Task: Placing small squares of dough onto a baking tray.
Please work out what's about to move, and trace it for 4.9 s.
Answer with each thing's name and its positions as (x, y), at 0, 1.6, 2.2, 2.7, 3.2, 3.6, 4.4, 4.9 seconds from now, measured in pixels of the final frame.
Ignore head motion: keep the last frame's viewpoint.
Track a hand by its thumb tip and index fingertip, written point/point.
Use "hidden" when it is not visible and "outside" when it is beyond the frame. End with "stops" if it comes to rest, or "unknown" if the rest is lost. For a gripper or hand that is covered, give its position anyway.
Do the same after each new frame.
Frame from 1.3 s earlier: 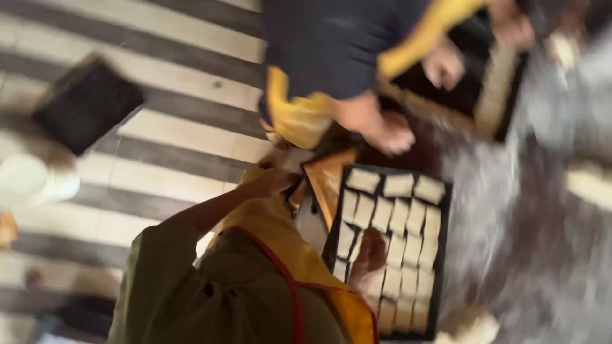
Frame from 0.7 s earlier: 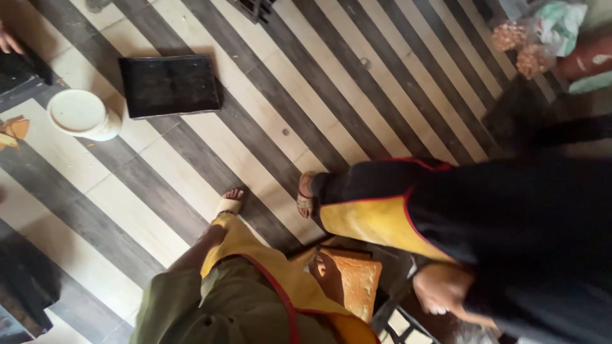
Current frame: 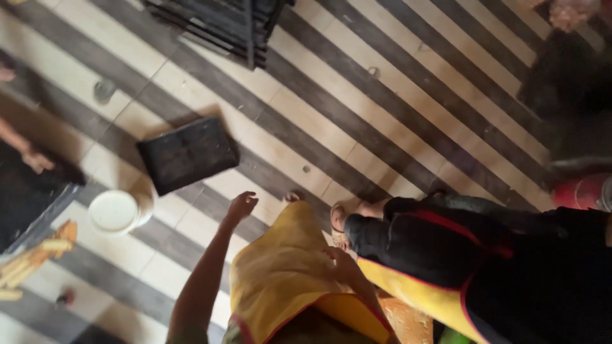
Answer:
black baking tray: hidden (353, 85) (301, 224) outside outside outside outside outside
right hand: (323, 264)/(322, 250) (340, 117)/(355, 117) (282, 250)/(298, 247) outside outside outside outside outside

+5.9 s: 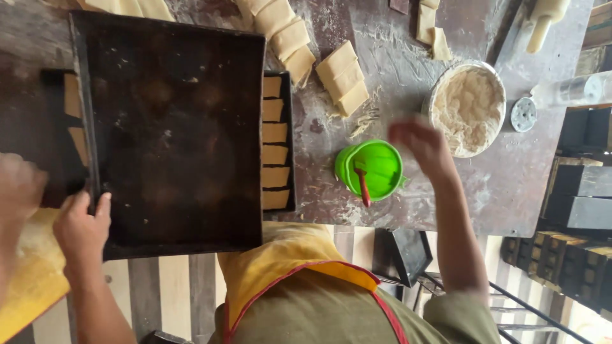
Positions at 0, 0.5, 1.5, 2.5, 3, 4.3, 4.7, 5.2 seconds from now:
black baking tray: (174, 136) (176, 150) (175, 170) (187, 151) (184, 153) (200, 139) (165, 150) (165, 150)
stack of dough squares: (351, 97) (350, 102) (364, 110) (142, 277) (121, 251) (59, 58) (11, 98) (192, 210)
left hand: (106, 198)/(93, 193) (156, 246)/(125, 242) (115, 237)/(71, 246) (132, 266)/(123, 259) (117, 239)/(109, 233) (78, 51)/(78, 50) outside/(6, 63) (195, 209)/(202, 181)
right hand: (394, 141)/(390, 130) (351, 96)/(352, 95) (373, 98)/(372, 91) (290, 109)/(296, 87) (285, 75)/(284, 65) (268, 221)/(280, 216) (275, 221)/(277, 213) (210, 207)/(209, 195)

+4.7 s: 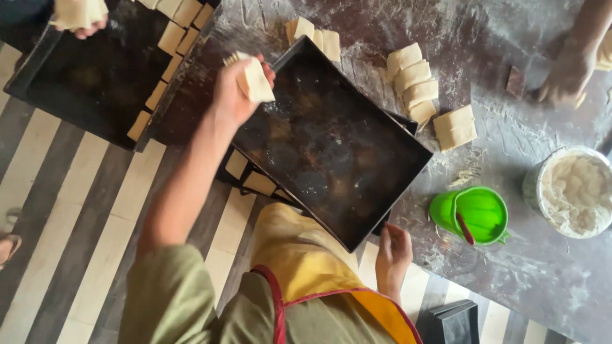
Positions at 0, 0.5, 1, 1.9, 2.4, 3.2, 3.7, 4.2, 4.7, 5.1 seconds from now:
stack of dough squares: (253, 78) (326, 195) (299, 181) (289, 184) (300, 187) (305, 193) (310, 197) (308, 192) (311, 199) (298, 191)
dough square: hidden hidden (347, 203) (335, 218) (337, 226) (333, 221) stops
left hand: (252, 64)/(261, 58) (332, 194)/(337, 176) (300, 172)/(305, 160) (293, 180)/(300, 167) (304, 176)/(308, 167) (307, 185)/(316, 173) (316, 192)/(325, 181) (313, 185)/(321, 172) (320, 196)/(325, 177) (307, 190)/(312, 173)
right hand: (384, 231)/(387, 226) (343, 197)/(344, 187) (359, 195)/(362, 193) (341, 221)/(339, 207) (343, 228)/(343, 210) (330, 201)/(331, 191) (324, 197)/(322, 191) (350, 178)/(338, 178) (321, 197)/(321, 192) (347, 190)/(350, 190)

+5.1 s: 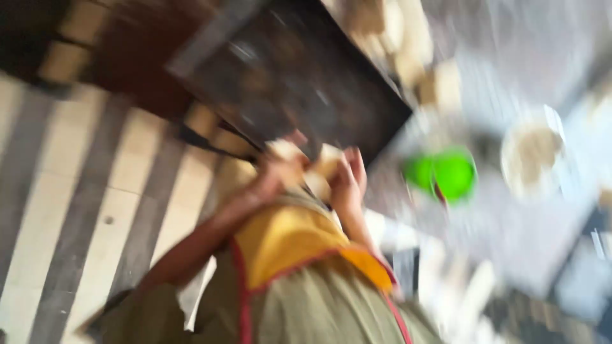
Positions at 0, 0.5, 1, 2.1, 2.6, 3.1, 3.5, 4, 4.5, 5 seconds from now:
stack of dough squares: (285, 156) (286, 164) (286, 159) (285, 161) (288, 163) (286, 157) (285, 160) (286, 159) (305, 166) (296, 162)
dough square: (328, 160) (344, 151) (337, 162) (335, 165) (337, 170) (335, 164) (334, 168) (335, 168) stops
left hand: (296, 156)/(301, 135) (293, 155)/(296, 136) (291, 150)/(296, 132) (292, 152)/(298, 135) (296, 151)/(301, 136) (293, 149)/(299, 135) (293, 150)/(299, 135) (294, 151)/(301, 135) (313, 158)/(317, 141) (302, 149)/(308, 138)
right hand: (341, 156)/(344, 156) (347, 157)/(356, 138) (336, 180)/(347, 155) (331, 178)/(338, 160) (341, 187)/(348, 159) (340, 185)/(345, 156) (339, 186)/(347, 158) (340, 187)/(345, 160) (324, 171)/(331, 165) (358, 145)/(367, 128)

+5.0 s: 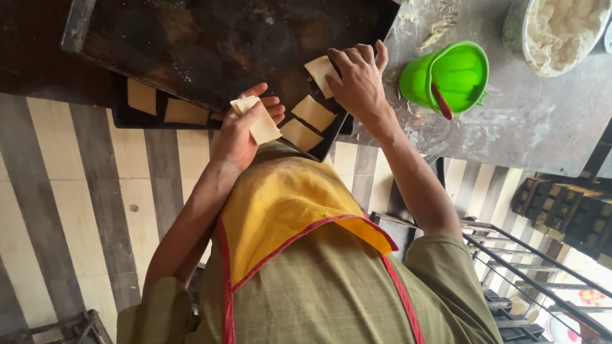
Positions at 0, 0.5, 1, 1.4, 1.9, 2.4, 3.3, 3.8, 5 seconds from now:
dough square: (323, 75) (321, 81) (322, 87) (326, 89) stops
dough square: hidden hidden hidden (289, 109) (332, 42) (334, 58) (338, 63) stops
dough square: hidden hidden hidden hidden hidden hidden (279, 92) (350, 14) (359, 5)
left hand: (258, 103)/(264, 85) (257, 104)/(264, 87) (258, 108)/(267, 83) (265, 97)/(279, 81) (258, 98)/(273, 85) (262, 99)/(275, 86) (262, 71)/(290, 55) (263, 79)/(272, 60) (241, 131)/(248, 108)
right hand: (329, 75)/(333, 50) (325, 104)/(333, 66) (323, 106)/(326, 77) (294, 107)/(302, 102) (337, 65)/(343, 25) (341, 79)/(343, 40) (289, 102)/(292, 91) (359, 24)/outside outside

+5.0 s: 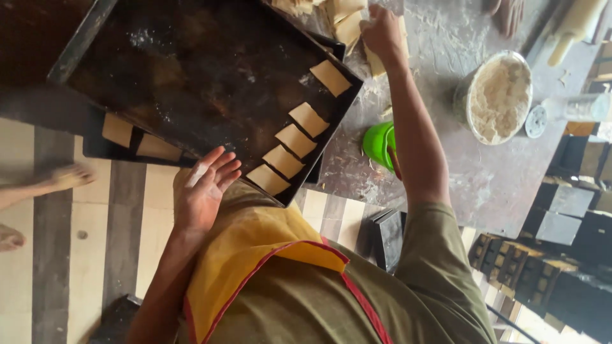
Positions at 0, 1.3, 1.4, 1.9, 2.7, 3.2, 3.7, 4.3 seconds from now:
stack of dough squares: (350, 29) (276, 140) (267, 142) (257, 148) (245, 148) (246, 146) (246, 148) (239, 155)
left hand: (210, 170)/(220, 149) (244, 124)/(273, 116) (238, 118)/(275, 116) (236, 124)/(266, 121) (248, 135)/(254, 121) (250, 134)/(256, 122) (243, 132)/(255, 121) (235, 134)/(255, 124)
right hand: (367, 21)/(371, 6) (283, 133)/(274, 113) (268, 138)/(263, 118) (268, 147)/(275, 140) (326, 85)/(327, 72) (321, 106)/(326, 87) (325, 109)/(319, 92) (253, 144)/(259, 136)

